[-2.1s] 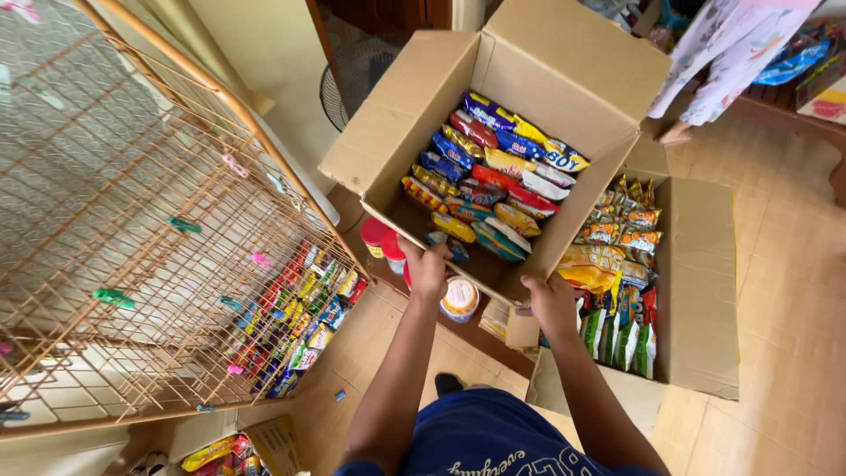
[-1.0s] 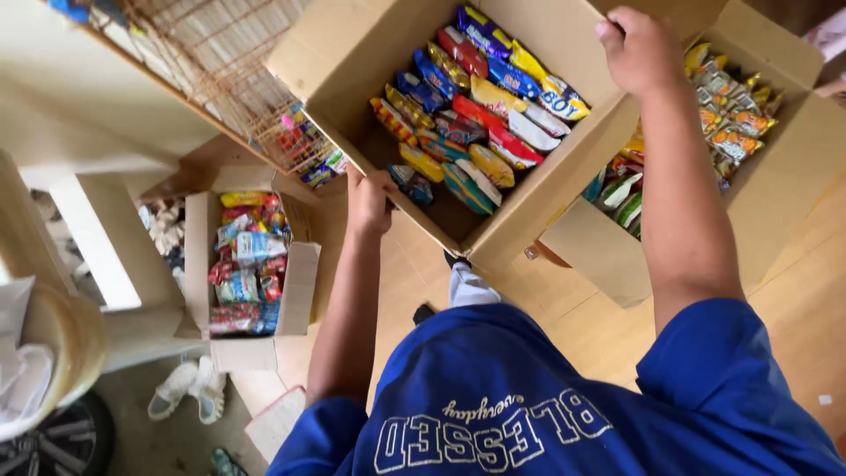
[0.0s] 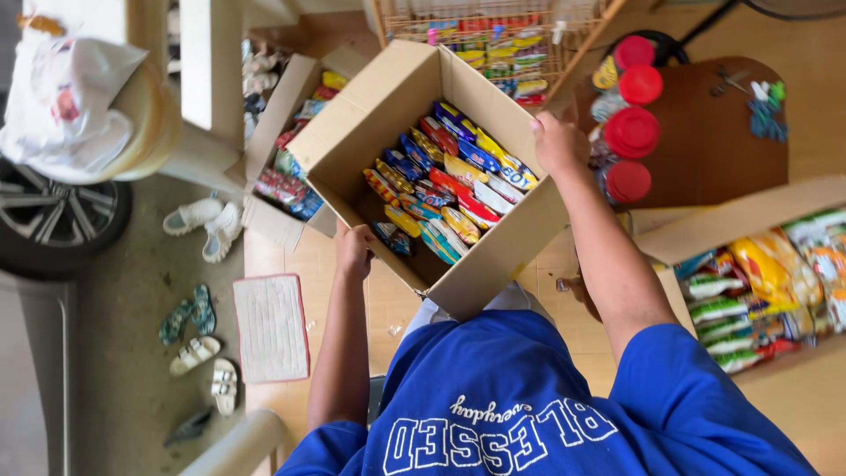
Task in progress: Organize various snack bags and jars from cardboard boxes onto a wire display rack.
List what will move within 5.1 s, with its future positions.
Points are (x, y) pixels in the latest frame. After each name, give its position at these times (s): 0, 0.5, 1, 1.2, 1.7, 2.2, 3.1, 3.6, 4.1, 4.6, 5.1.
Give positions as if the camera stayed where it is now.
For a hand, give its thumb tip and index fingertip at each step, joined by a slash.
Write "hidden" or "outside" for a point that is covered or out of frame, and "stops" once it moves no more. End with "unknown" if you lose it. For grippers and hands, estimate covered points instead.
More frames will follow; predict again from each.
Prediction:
large cardboard box of snack bags: (430, 178) (379, 216) (277, 180) (265, 170) (256, 154) stops
small jar with orange lid: (520, 184) (520, 184) (520, 184) (520, 184) (520, 184) (520, 184) (504, 179) (470, 163) (449, 177) (449, 174) (447, 164)
clear lidless plastic jar: (413, 243) (413, 243) (413, 243) (413, 243) (413, 243) (413, 243) (463, 184) (420, 161) (410, 164) (410, 164) (417, 169)
left hand: (369, 233)/(358, 216) (295, 279)/(273, 258) (185, 272)/(166, 254) (174, 257)/(162, 241) (190, 204)/(173, 191) (353, 180)/(353, 165) (471, 199)/(458, 183) (422, 184)/(417, 168) (384, 150)/(386, 136) (392, 145)/(390, 144) (416, 163)/(413, 151)
right hand: (532, 120)/(537, 123) (404, 146)/(410, 146) (252, 126)/(261, 124) (249, 133)/(250, 113) (275, 164)/(275, 139) (390, 214)/(405, 206) (466, 165)/(490, 151) (427, 149)/(451, 146) (412, 162)/(437, 152) (417, 160)/(437, 152) (410, 161)/(434, 153)

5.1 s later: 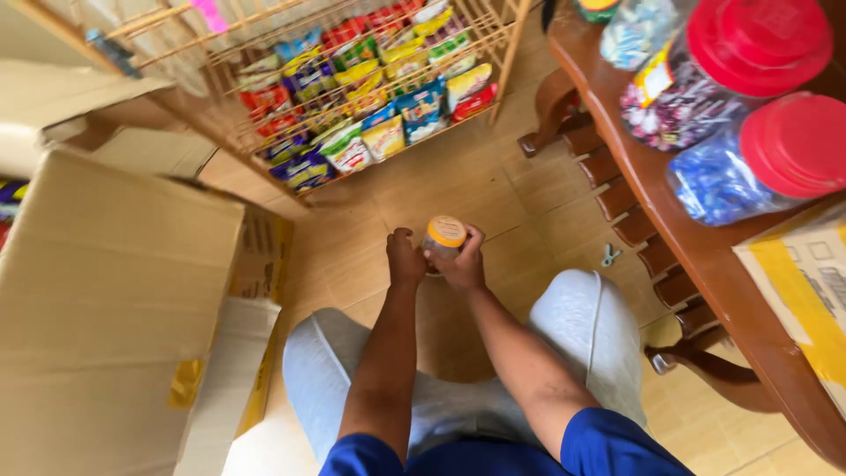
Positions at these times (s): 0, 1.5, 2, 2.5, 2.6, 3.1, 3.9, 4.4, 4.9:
large cardboard box of snack bags: (112, 291) (112, 291) (112, 291) (112, 291) (112, 291) (112, 291) outside outside (51, 292)
small jar with orange lid: (444, 238) outside outside outside outside hidden hidden hidden hidden
clear lidless plastic jar: (434, 260) outside outside outside outside hidden hidden hidden hidden
left hand: (425, 251)/(416, 233) outside outside outside (834, 158)/outside (294, 238)/(286, 227) outside outside outside
right hand: (428, 251)/(464, 224) outside outside outside outside (369, 226)/(394, 170) outside outside outside

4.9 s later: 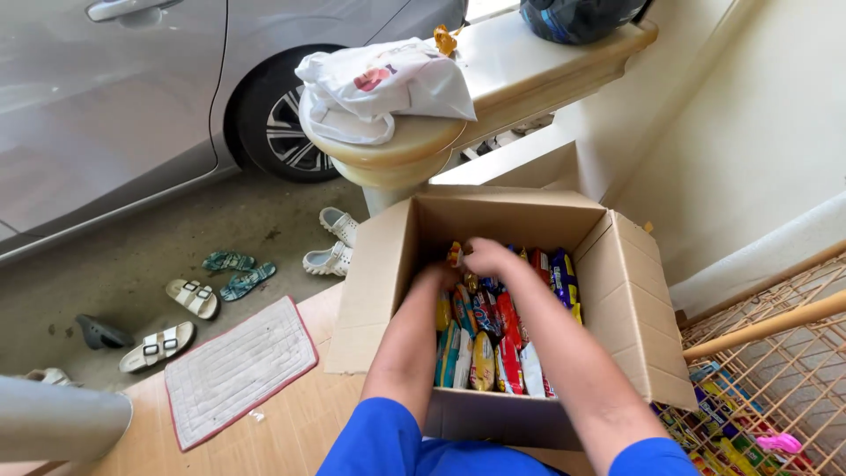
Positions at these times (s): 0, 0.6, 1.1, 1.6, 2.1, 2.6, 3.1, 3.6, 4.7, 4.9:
red and yellow striped Oishi snack bag: (455, 254) (452, 257) (455, 232) (511, 217) (717, 287) outside outside (735, 467) outside outside
gold Oishi snack bag: (471, 278) (474, 260) (477, 241) (540, 201) (808, 304) outside outside (834, 464) outside outside
left hand: (452, 276)/(452, 269) (444, 287)/(450, 282) (462, 234)/(441, 236) (509, 217)/(493, 217) (704, 265)/(720, 263) outside outside/(790, 463) (748, 471)/(736, 438) outside outside/(705, 467)
right hand: (458, 264)/(456, 256) (465, 277)/(475, 252) (477, 234)/(485, 204) (547, 214)/(542, 198) (703, 322)/(767, 278) outside outside outside/(752, 463) outside outside

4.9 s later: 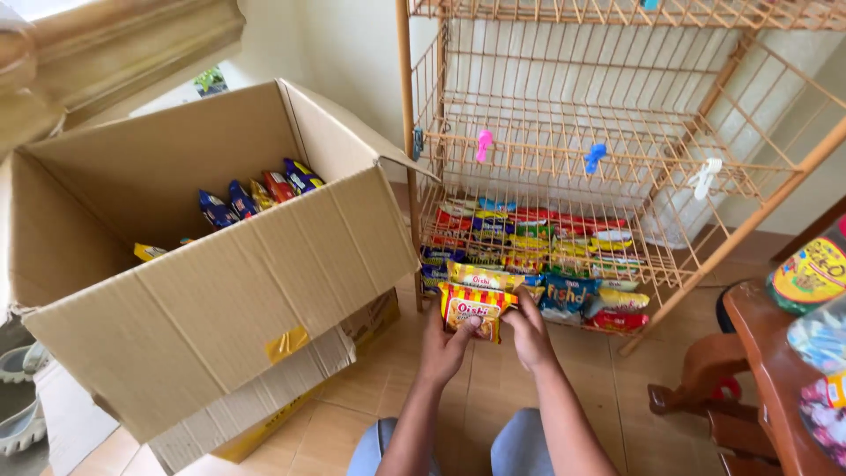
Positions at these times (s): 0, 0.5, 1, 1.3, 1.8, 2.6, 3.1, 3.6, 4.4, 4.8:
red and yellow striped Oishi snack bag: (473, 312) (482, 210) (476, 200) (460, 190) (453, 193) (438, 166) (432, 156) (443, 172) (448, 156) (440, 150)
gold Oishi snack bag: (484, 278) (497, 189) (483, 180) (467, 166) (464, 173) (454, 158) (449, 145) stops
left hand: (475, 315)/(458, 287) (484, 213)/(466, 199) (479, 202)/(460, 203) (464, 194)/(444, 187) (453, 196)/(432, 186) (444, 181)/(422, 176) (442, 172)/(421, 169) (441, 176)/(419, 170) (432, 192)/(415, 165) (432, 189)/(417, 169)
right hand: (506, 309)/(502, 288) (503, 219)/(502, 211) (496, 214)/(496, 204) (491, 192)/(490, 181) (476, 205)/(477, 186) (478, 167)/(470, 179) (460, 150)/(470, 148) (450, 198)/(461, 180) (452, 185)/(464, 177) (439, 173)/(462, 153)

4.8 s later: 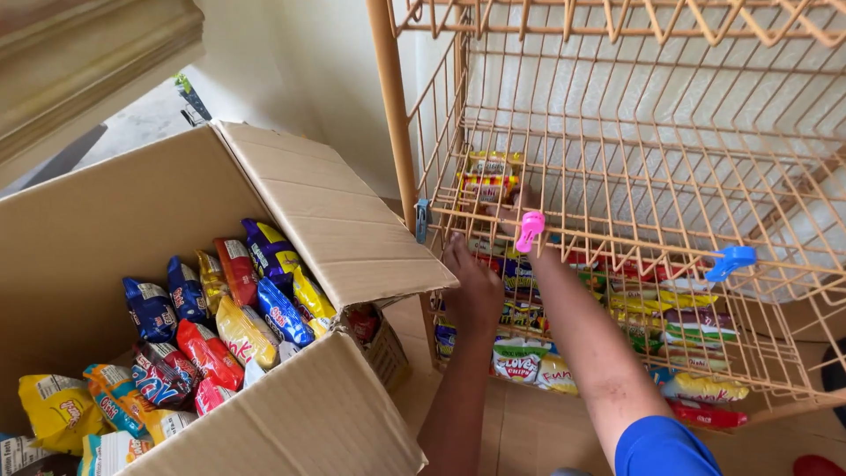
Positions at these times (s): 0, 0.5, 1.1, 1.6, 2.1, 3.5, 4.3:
large cardboard box of snack bags: (218, 324) (218, 324) (218, 324) (218, 324) (218, 324) outside outside
left hand: (481, 265)/(460, 236) (484, 263)/(467, 236) (505, 348)/(502, 321) (506, 473)/(522, 416) outside outside outside
right hand: (485, 212)/(516, 184) (481, 207)/(507, 199) (562, 362)/(538, 316) (519, 402)/(501, 347) outside/(223, 397) outside outside

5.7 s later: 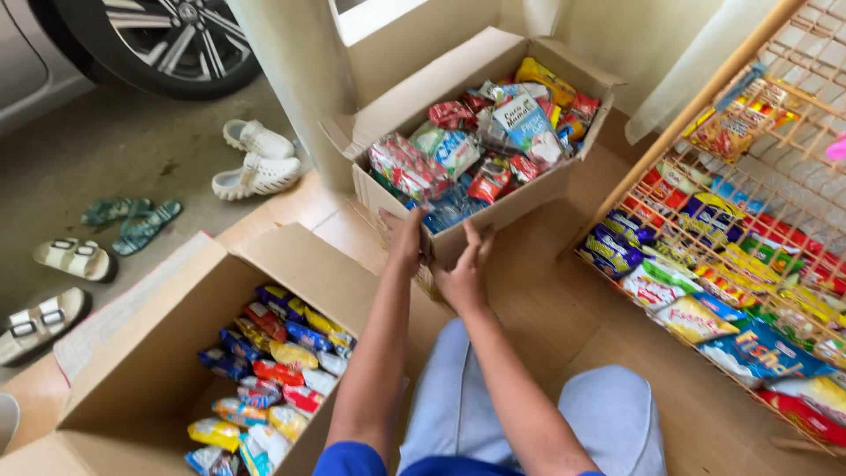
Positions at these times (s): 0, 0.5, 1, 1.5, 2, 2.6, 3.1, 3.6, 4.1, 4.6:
large cardboard box of snack bags: (231, 377) (231, 377) (231, 377) outside (345, 346) (390, 283) stops
cardboard box of assorted sachets: (476, 145) (495, 131) (523, 111) (498, 159) stops
plain yellow snack bag: (214, 432) (214, 432) (214, 432) (214, 432) (214, 432) (214, 432) (214, 432) (341, 314) (293, 318) (309, 289)
left hand: (423, 209)/(378, 211) (448, 190)/(398, 193) (461, 179)/(428, 181) (203, 435)/(176, 435) (288, 406)/(254, 396) (342, 328)/(317, 320) (361, 295)/(363, 289) (383, 324)/(380, 317) (373, 309)/(371, 293) (374, 271)/(368, 264)
right hand: (423, 261)/(469, 219) (455, 238)/(495, 194) (483, 225)/(529, 176) (341, 384)/(342, 341) (460, 279)/(462, 268) (509, 238)/(515, 233) (378, 309)/(377, 298) (397, 335)/(399, 323) (380, 319)/(386, 292) (386, 269)/(388, 247)

